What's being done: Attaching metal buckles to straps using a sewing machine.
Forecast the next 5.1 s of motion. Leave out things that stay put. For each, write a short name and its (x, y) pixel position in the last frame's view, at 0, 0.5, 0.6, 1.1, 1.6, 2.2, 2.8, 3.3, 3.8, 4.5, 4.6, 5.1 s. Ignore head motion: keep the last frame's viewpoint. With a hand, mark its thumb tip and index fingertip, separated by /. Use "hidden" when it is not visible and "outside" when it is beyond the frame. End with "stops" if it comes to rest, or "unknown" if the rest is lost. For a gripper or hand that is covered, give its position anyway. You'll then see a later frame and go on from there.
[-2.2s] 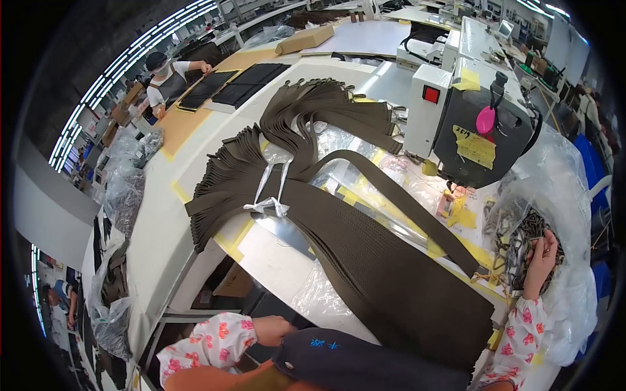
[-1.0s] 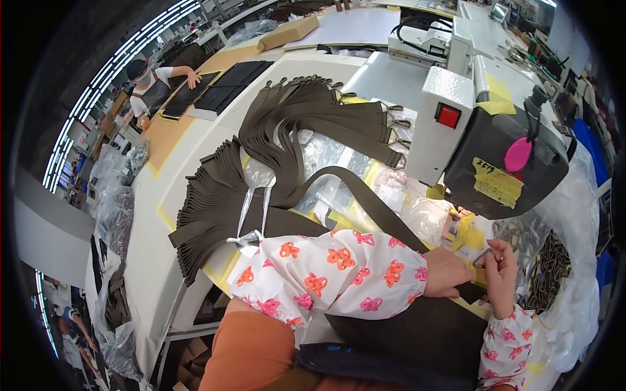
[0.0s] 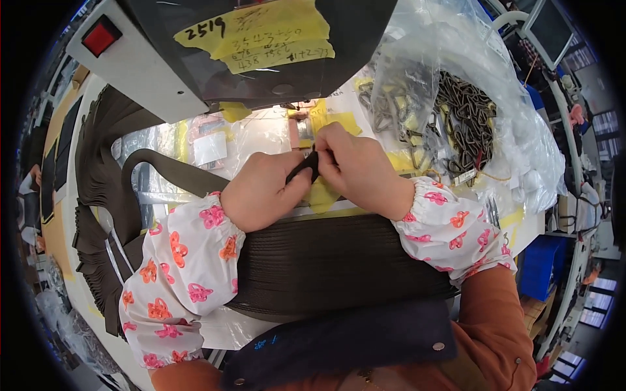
dark olive webbing strap: (181, 174) (186, 164) (186, 163) (188, 171) (189, 178) (184, 177) (190, 171) (212, 149) (208, 137) (203, 134) (199, 136) (185, 147)
metal snap hook buckle: (316, 156) (330, 179) (333, 183) (332, 191) (326, 189) (319, 186) (339, 194) (360, 184) (343, 128) (317, 130) (313, 131) hidden
left hand: (307, 171)/(298, 174) (304, 164)/(300, 143) (310, 171)/(308, 147) (291, 151)/(294, 147) (289, 175)/(304, 143) (301, 160)/(293, 167) (298, 154)/(296, 145) (286, 159)/(295, 142) (279, 149)/(302, 130) (290, 156)/(300, 134) (289, 155)/(297, 137) (275, 160)/(289, 136)
right hand: (324, 151)/(328, 138) (306, 154)/(309, 161) (310, 152)/(310, 164) (307, 160)/(308, 173) (314, 140)/(314, 170) (309, 156)/(314, 164) (311, 142)/(314, 151) (320, 127)/(312, 153) (319, 141)/(325, 110) (317, 139)/(314, 119) (315, 142)/(312, 126) (320, 151)/(312, 131)

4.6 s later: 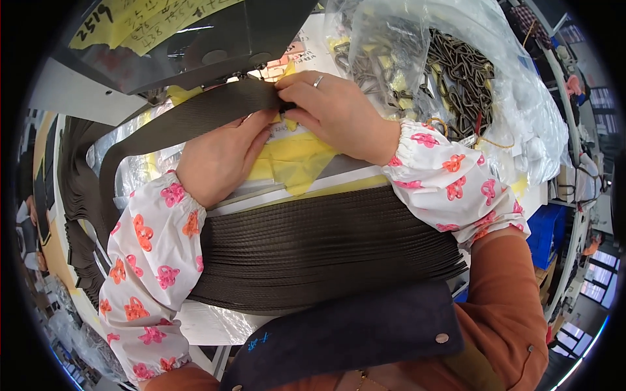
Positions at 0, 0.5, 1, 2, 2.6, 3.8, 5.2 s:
dark olive webbing strap: (176, 124) (161, 136) (148, 135) (146, 134) (142, 135) (144, 130) (140, 129)
left hand: (262, 133)/(270, 111) (246, 140)/(258, 112) (244, 126)/(262, 105) (247, 119)/(253, 106) (245, 121)/(254, 108) (232, 116)/(253, 99) (246, 128)/(251, 120)
right hand: (290, 115)/(284, 98) (297, 124)/(286, 103) (295, 117)/(280, 100) (301, 115)/(288, 104) (304, 117)/(287, 105) (308, 109)/(287, 96) (302, 118)/(284, 104)

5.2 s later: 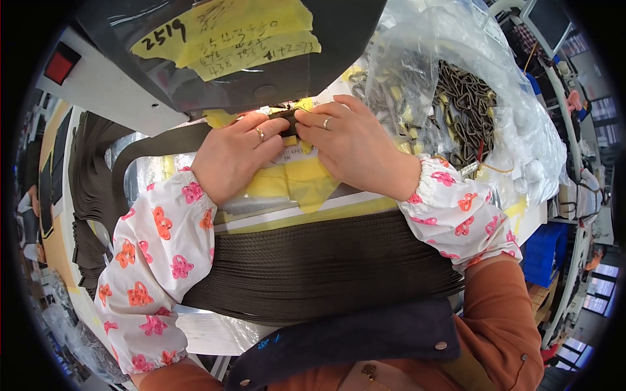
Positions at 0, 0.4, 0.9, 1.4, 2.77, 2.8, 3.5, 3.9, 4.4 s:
dark olive webbing strap: (168, 143) (168, 141) (159, 136) (121, 154) (136, 123) (136, 123) hidden hidden hidden
dark olive webbing strap: hidden hidden hidden hidden hidden hidden (191, 158) (177, 181) (169, 178)
left hand: (268, 151)/(273, 143) (267, 144)/(275, 138) (253, 123)/(269, 111) (187, 126)/(191, 114) (132, 152)/(130, 142) (157, 163)/(157, 150) (285, 231)/(293, 189) (294, 200)/(281, 196) (293, 200)/(278, 195)
right hand: (321, 144)/(305, 130) (327, 141)/(304, 127) (324, 119)/(309, 111) (313, 125)/(305, 115) (304, 220)/(306, 204) (318, 226)/(322, 209) (310, 219)/(317, 206) (428, 89)/(433, 85) (417, 65)/(423, 60)

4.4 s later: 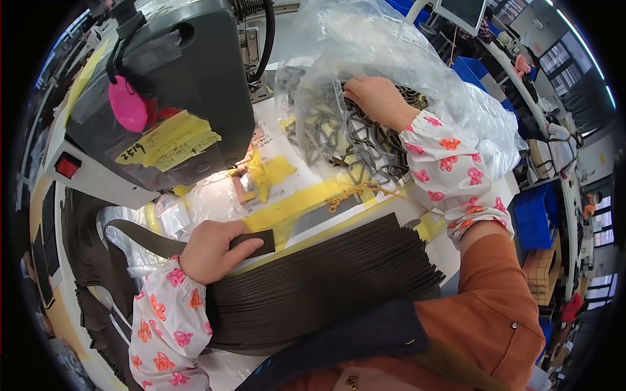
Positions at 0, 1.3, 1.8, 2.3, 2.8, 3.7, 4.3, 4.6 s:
metal snap hook buckle: hidden (362, 125) (388, 92) (350, 113) (355, 126) (258, 212) (264, 235) (280, 229)
left hand: (258, 244)/(246, 242) (267, 239)/(256, 234) (265, 231)/(254, 229) (255, 242)/(243, 239) (253, 245)/(240, 242) (250, 222)/(248, 212) (256, 217)/(247, 205) (240, 208)/(237, 202)
right hand: (345, 95)/(350, 89) (362, 127)/(371, 125) (401, 85)/(396, 85) (359, 111)/(359, 114) (356, 127)/(362, 128) (257, 217)/(254, 203) (245, 211)/(250, 208) (256, 200)/(260, 218)

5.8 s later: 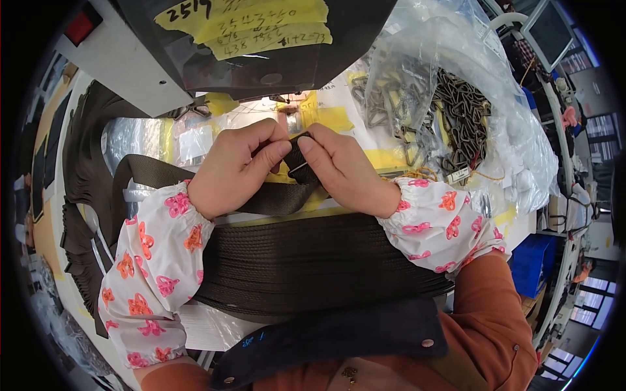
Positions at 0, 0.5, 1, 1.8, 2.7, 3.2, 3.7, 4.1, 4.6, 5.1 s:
dark olive webbing strap: (161, 173) (205, 145) (205, 132) (207, 132) (183, 112) (179, 117) (180, 118) (180, 119) (176, 111) (178, 113)
metal snap hook buckle: (303, 171) (338, 166) (335, 141) (317, 119) hidden hidden hidden hidden hidden hidden
left hand: (288, 150)/(280, 152) (320, 215)/(327, 197) (267, 137)/(277, 119) (277, 150)/(290, 122) (259, 150)/(276, 128) (262, 142)/(286, 124) (264, 132)/(279, 119) (258, 129)/(271, 116) (252, 115)/(269, 105) (244, 115)/(264, 102)
right hand: (300, 144)/(307, 150) (315, 104)/(298, 122) (316, 117)/(309, 110) (312, 131)/(307, 104) (311, 144)/(298, 125) (317, 138)/(303, 124) (312, 132)/(306, 126) (316, 134)/(303, 121) (321, 114)/(304, 103) (319, 116)/(303, 105)

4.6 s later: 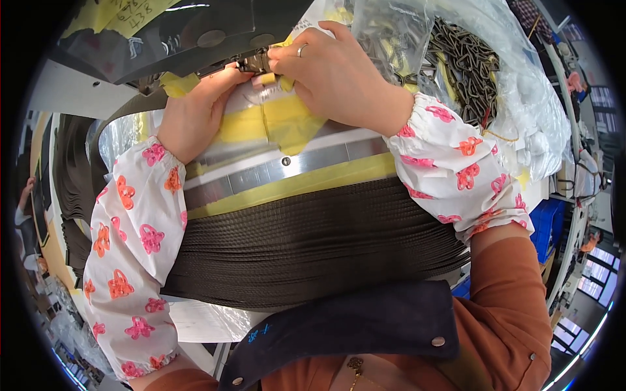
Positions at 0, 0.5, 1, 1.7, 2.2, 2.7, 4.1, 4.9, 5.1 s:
dark olive webbing strap: (142, 103) (145, 104) (143, 112) (148, 107) (102, 128) (154, 126) (99, 134) hidden hidden
metal snap hook buckle: hidden hidden hidden hidden hidden (287, 81) (185, 120) hidden hidden
dark olive webbing strap: hidden hidden hidden hidden hidden hidden (259, 201) (226, 154) (225, 150)
left hand: (228, 89)/(245, 74) (220, 90)/(240, 72) (244, 115)/(248, 106) (238, 99)/(251, 87) (208, 92)/(206, 80) (113, 142)/(113, 154) (240, 206)/(237, 204) (158, 121)/(156, 112) (151, 121)/(147, 106)
right hand: (305, 76)/(283, 66) (302, 78)/(282, 68) (306, 103)/(280, 91) (308, 87)/(284, 78) (299, 81)/(284, 74) (297, 95)/(297, 82) (552, 315)/(547, 318) (327, 164)/(323, 146) (312, 166)/(311, 156)

